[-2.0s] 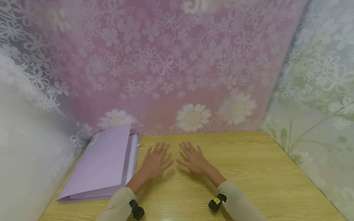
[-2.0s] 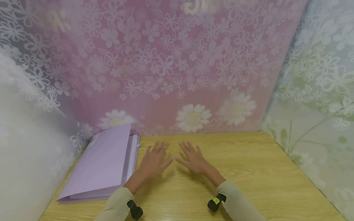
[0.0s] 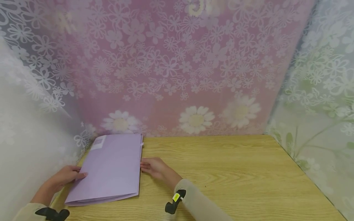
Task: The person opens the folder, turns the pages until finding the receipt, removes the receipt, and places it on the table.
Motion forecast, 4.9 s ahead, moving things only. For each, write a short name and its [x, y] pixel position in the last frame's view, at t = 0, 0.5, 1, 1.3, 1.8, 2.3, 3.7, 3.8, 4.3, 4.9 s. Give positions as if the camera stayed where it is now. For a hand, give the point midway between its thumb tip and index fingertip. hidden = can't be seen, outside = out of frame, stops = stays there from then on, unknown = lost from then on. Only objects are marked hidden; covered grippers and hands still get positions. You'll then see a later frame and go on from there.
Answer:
lilac plastic folder: [111, 168] [126, 170] [156, 165] [172, 164] [182, 164] [185, 165] stops
left hand: [90, 172] [106, 173] [136, 168] [152, 166] [163, 166] [165, 162] [168, 161] [170, 163] [185, 176] [187, 180]
right hand: [145, 160] [158, 160] [187, 157] [201, 157] [210, 159] [212, 159] [212, 163] [212, 164] stops

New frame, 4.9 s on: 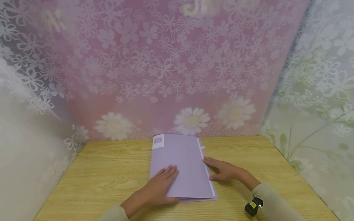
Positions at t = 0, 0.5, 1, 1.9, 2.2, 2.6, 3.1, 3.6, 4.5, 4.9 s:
lilac plastic folder: [181, 168] [181, 164] [176, 167] [155, 166] [153, 168] [159, 169] stops
left hand: [182, 184] [183, 176] [172, 156] [97, 161] [100, 173] [112, 181] [119, 179] [129, 170] [175, 168] [178, 174]
right hand: [210, 168] [208, 168] [210, 168] [210, 168] [210, 168] [214, 167] [216, 167] [216, 164] [208, 148] [208, 146]

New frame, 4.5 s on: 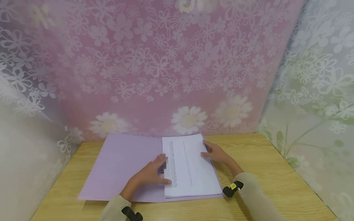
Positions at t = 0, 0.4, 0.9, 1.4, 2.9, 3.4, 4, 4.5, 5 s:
white sheet with a narrow printed table: [188, 165] [188, 165] [187, 164] [188, 163] [187, 163] [181, 161] [173, 162] [168, 165] [152, 166]
left hand: [173, 168] [175, 174] [175, 175] unknown
right hand: [205, 146] [205, 145] [204, 142] [205, 141] [195, 155] [186, 158] [181, 161] [176, 162] [171, 167]

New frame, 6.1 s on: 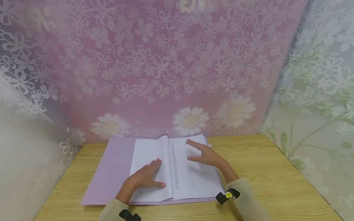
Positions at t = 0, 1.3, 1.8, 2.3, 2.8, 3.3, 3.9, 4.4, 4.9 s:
white sheet with a narrow printed table: [192, 168] [192, 168] [192, 168] [192, 167] [192, 166] [192, 165] [187, 164] [179, 161] [168, 165]
right hand: [190, 149] [207, 148] [207, 149] [207, 148] [206, 143] [202, 148] [194, 156] [188, 161] [185, 165]

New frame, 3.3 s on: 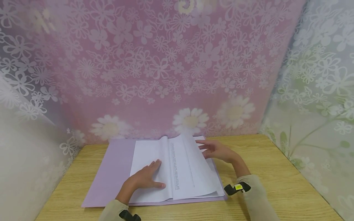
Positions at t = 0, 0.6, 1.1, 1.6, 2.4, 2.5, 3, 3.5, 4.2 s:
white sheet with a narrow printed table: [191, 165] [186, 165] [179, 161] [168, 165] [157, 167] [157, 167] [157, 168] [153, 169] [151, 170]
left hand: [167, 171] [167, 172] [166, 172] [165, 170] [161, 156] [165, 159] [173, 167] [170, 167] [164, 169]
right hand: [202, 148] [194, 156] [188, 161] [185, 166] [181, 167] [180, 167] [178, 168] [179, 166] [189, 154]

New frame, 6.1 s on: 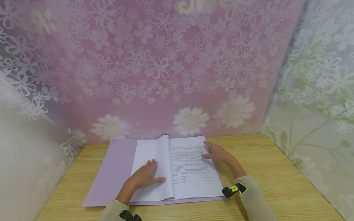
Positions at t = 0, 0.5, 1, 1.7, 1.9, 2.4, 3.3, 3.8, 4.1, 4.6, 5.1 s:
white sheet with paragraphs of text: [194, 167] [194, 167] [194, 167] [194, 166] [194, 166] [193, 166] [193, 166] [191, 165] [191, 165] [188, 165] [185, 165]
right hand: [206, 148] [207, 150] [207, 148] [206, 143] [206, 143] [204, 143] [202, 144] [202, 144] [201, 148] [196, 153] [192, 156]

